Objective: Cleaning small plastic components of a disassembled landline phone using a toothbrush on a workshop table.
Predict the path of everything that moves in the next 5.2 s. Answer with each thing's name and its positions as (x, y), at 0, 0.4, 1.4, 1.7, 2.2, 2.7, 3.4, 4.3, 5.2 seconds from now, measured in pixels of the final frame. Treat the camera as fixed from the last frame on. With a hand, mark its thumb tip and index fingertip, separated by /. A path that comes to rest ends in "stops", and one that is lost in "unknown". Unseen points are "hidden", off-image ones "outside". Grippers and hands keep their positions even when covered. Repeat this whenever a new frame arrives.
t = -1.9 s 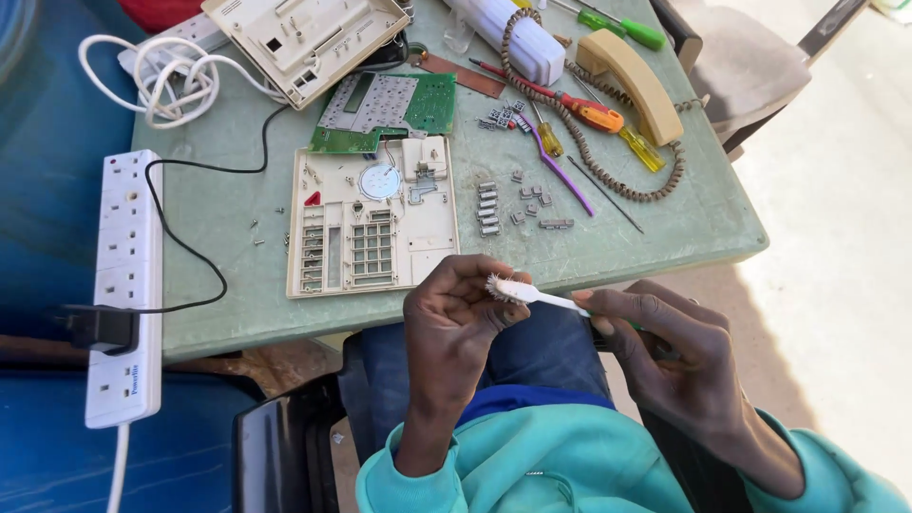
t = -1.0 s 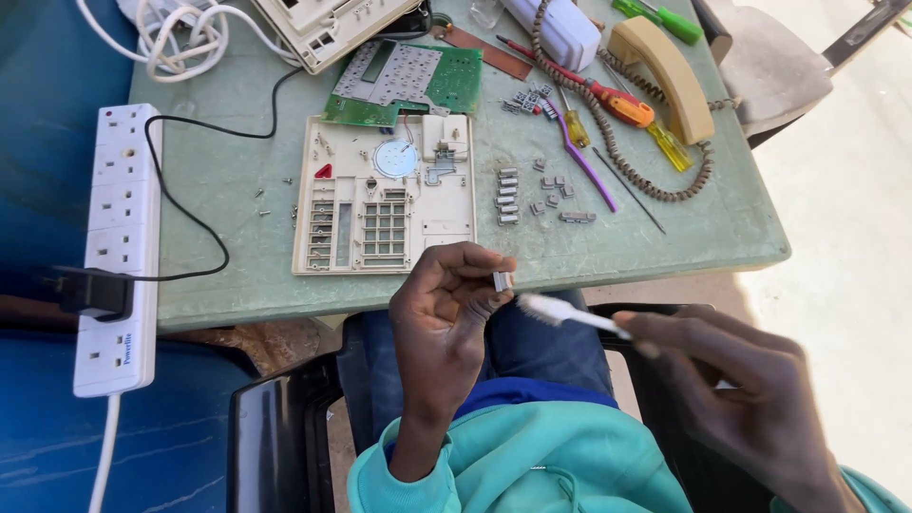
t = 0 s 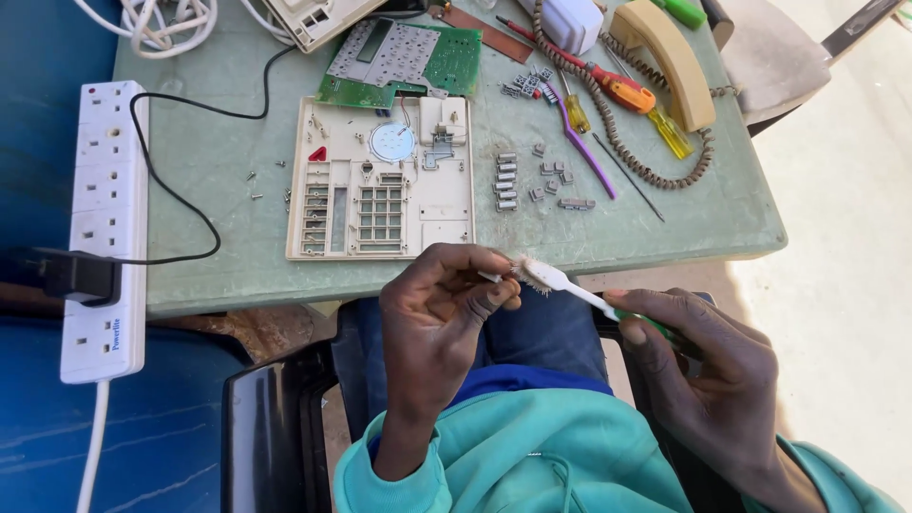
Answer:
white and green toothbrush: (604, 306) (611, 307) (572, 308) (569, 327) (577, 304) (609, 320) (599, 332) (612, 300) (562, 326)
small grey phone key: (492, 276) (488, 286) (490, 293) (482, 291) (468, 288) (483, 295) (464, 296) (453, 290) (470, 303)
left hand: (510, 283)/(500, 266) (500, 294)/(480, 271) (497, 299)/(473, 295) (504, 308)/(478, 303) (475, 290)/(453, 287) (480, 299)/(468, 286) (470, 294)/(435, 280) (459, 297)/(432, 289) (470, 296)/(423, 302)
right hand: (627, 323)/(614, 299) (635, 323)/(621, 300) (604, 327)/(587, 306) (603, 330)/(588, 312) (619, 311)/(590, 297) (644, 335)/(630, 313) (626, 344)/(609, 322) (642, 316)/(630, 294) (605, 323)/(576, 315)

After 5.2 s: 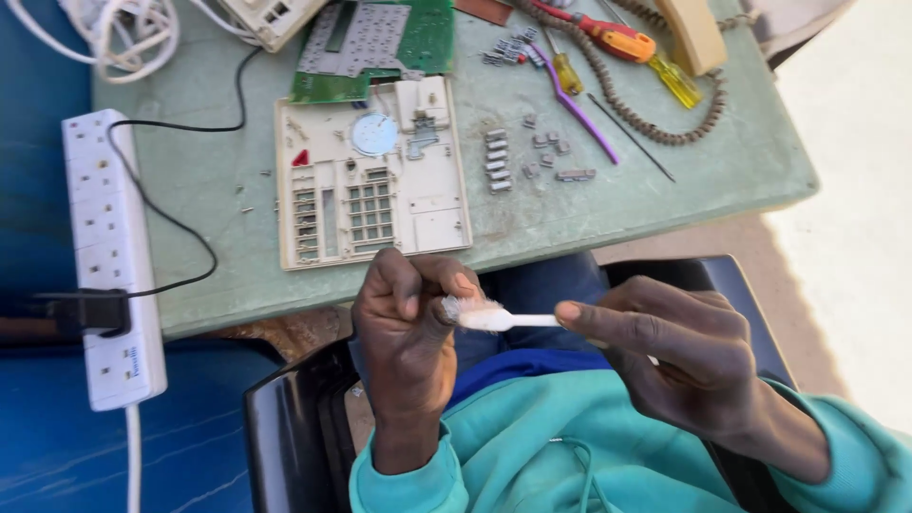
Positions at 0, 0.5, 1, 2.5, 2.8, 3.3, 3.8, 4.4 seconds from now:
white and green toothbrush: (550, 321) (570, 318) (610, 283) (588, 302) (607, 287) (599, 301) (563, 309) (558, 321)
small grey phone key: (450, 306) (439, 316) (437, 324) (478, 330) (466, 285) (486, 296) (478, 306) (469, 304)
left hand: (446, 302)/(405, 309) (435, 311)/(396, 310) (423, 322)/(382, 324) (476, 320)/(426, 322) (460, 297)/(448, 290) (481, 302)/(465, 290) (468, 317)/(449, 307) (462, 309)/(439, 301)
right hand: (597, 312)/(562, 308) (619, 320)/(585, 311) (649, 292)/(630, 276) (652, 294)/(607, 297) (654, 294)/(629, 277) (639, 304)/(614, 286) (621, 294)/(575, 294) (614, 306)/(575, 297)

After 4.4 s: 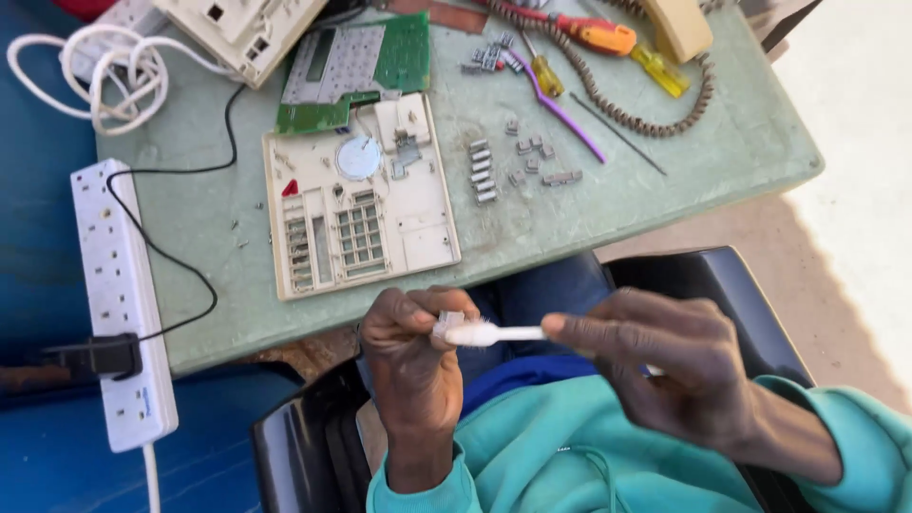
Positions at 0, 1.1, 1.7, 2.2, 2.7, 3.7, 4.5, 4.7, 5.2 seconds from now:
white and green toothbrush: (539, 333) (622, 288) (760, 203) (764, 194) (726, 209) (716, 206) (628, 237) (566, 285) (570, 298)
small grey phone key: (450, 322) (471, 282) (485, 122) (488, 136) stops
oblong grey phone key: (470, 68) (470, 68) hidden hidden (512, 112) (453, 322) (478, 312) (483, 321) (486, 319)
left hand: (445, 327)/(426, 319) (464, 290)/(444, 261) (462, 124)/(480, 119) (452, 91)/(460, 59) (496, 140)/(478, 109) (472, 303)/(458, 283) (485, 314)/(464, 287) (499, 325)/(491, 291) (504, 320)/(500, 299)
right hand: (595, 313)/(553, 308) (670, 299)/(635, 282) (803, 226)/(773, 201) (805, 214)/(775, 188) (760, 232)/(731, 208) (746, 188)/(724, 187) (630, 240)/(622, 225) (590, 282)/(573, 268) (596, 278)/(578, 266)

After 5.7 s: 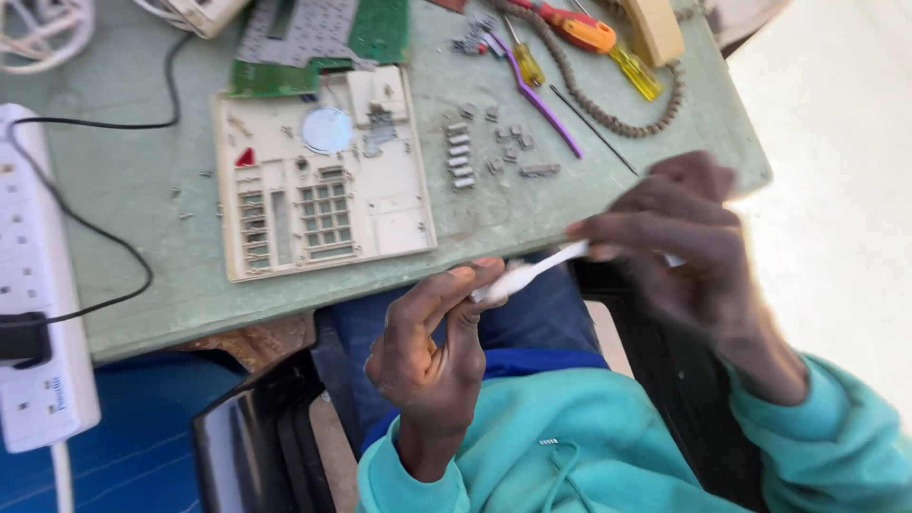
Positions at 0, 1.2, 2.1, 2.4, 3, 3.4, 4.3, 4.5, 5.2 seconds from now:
white and green toothbrush: (567, 254) (624, 236) (582, 254) (596, 234) (546, 265) (509, 291) (548, 275) (499, 316) (554, 254)
oblong grey phone key: (482, 294) (468, 298) (465, 309) (443, 312) (437, 312) (426, 316) (402, 326) (437, 326) (456, 329)
left hand: (470, 305)/(460, 280) (460, 314)/(464, 289) (452, 319)/(465, 302) (440, 325)/(457, 292) (435, 309)/(445, 295) (441, 312)/(460, 304) (409, 300)/(414, 308) (439, 306)/(446, 314) (445, 336)/(468, 309)
right hand: (593, 250)/(583, 231) (639, 237)/(634, 216) (612, 242)/(599, 225) (604, 235)/(585, 217) (572, 264)/(548, 254) (539, 295)/(513, 279) (562, 279)/(544, 261) (532, 297)/(512, 285) (584, 234)/(566, 232)

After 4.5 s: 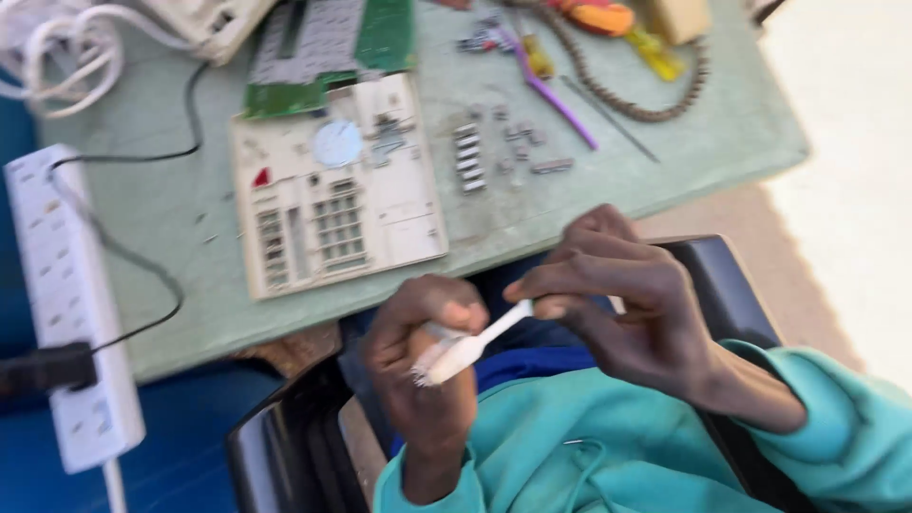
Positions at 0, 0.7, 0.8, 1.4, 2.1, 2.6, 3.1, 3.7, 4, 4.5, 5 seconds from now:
white and green toothbrush: (507, 321) (563, 253) (603, 212) (600, 216) (559, 301) (576, 282) (550, 281) (628, 220) (597, 244) (543, 285) (544, 280)
oblong grey phone key: (445, 335) (460, 339) (457, 343) (429, 316) (463, 330) (457, 329) (464, 337) (470, 325) (450, 308) (441, 303) (446, 295)
left hand: (445, 315)/(454, 322) (447, 348)/(474, 316) (442, 347)/(468, 312) (412, 331)/(436, 289) (463, 336)/(460, 320) (442, 322)/(452, 318) (449, 338)/(475, 325) (459, 315)/(461, 317) (471, 300)/(451, 296) (465, 304)/(443, 291) (455, 305)/(434, 292)
right hand: (539, 301)/(520, 288) (594, 230)/(575, 229) (613, 210)/(595, 205) (621, 211)/(614, 197) (586, 293)/(568, 273) (597, 277)/(580, 259) (587, 263)/(566, 255) (653, 215)/(640, 201) (617, 255)/(596, 241) (569, 298)/(543, 293) (575, 293)/(543, 282)

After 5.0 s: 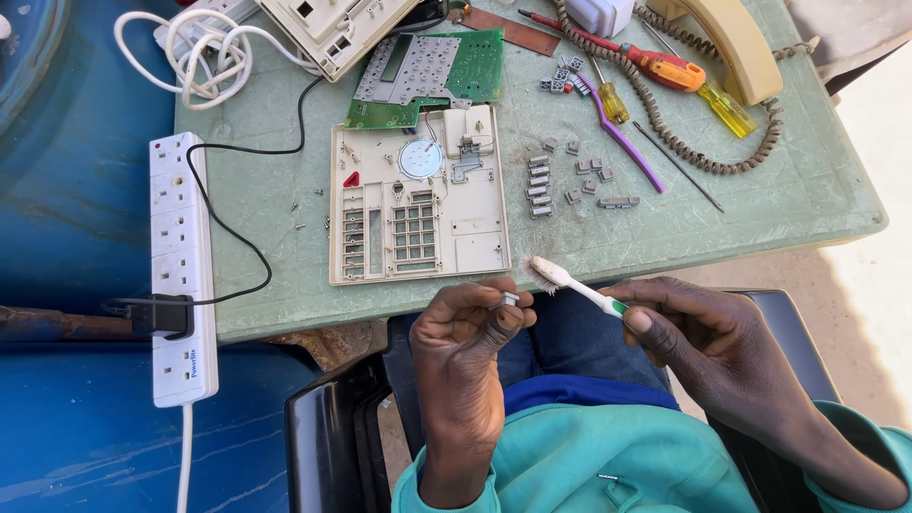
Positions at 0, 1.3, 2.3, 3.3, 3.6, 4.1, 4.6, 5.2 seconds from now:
white and green toothbrush: (601, 301) (583, 301) (579, 325) (609, 304) (598, 316) (570, 329) (566, 320) (561, 322)
oblong grey phone key: (510, 299) (502, 310) (489, 314) (458, 293) (474, 290) (480, 312) (478, 308) hidden
left hand: (517, 309)/(499, 296) (503, 307)/(464, 340) (506, 311)/(477, 347) (459, 304)/(440, 285) (485, 307)/(476, 273) (494, 311)/(494, 299) (500, 313)/(503, 303) (498, 314)/(504, 304)
right hand: (631, 316)/(599, 303) (618, 314)/(601, 288) (611, 338)/(593, 307) (637, 317)/(618, 295) (629, 330)/(609, 305) (598, 337)/(581, 305) (604, 334)/(586, 303) (600, 334)/(579, 301)

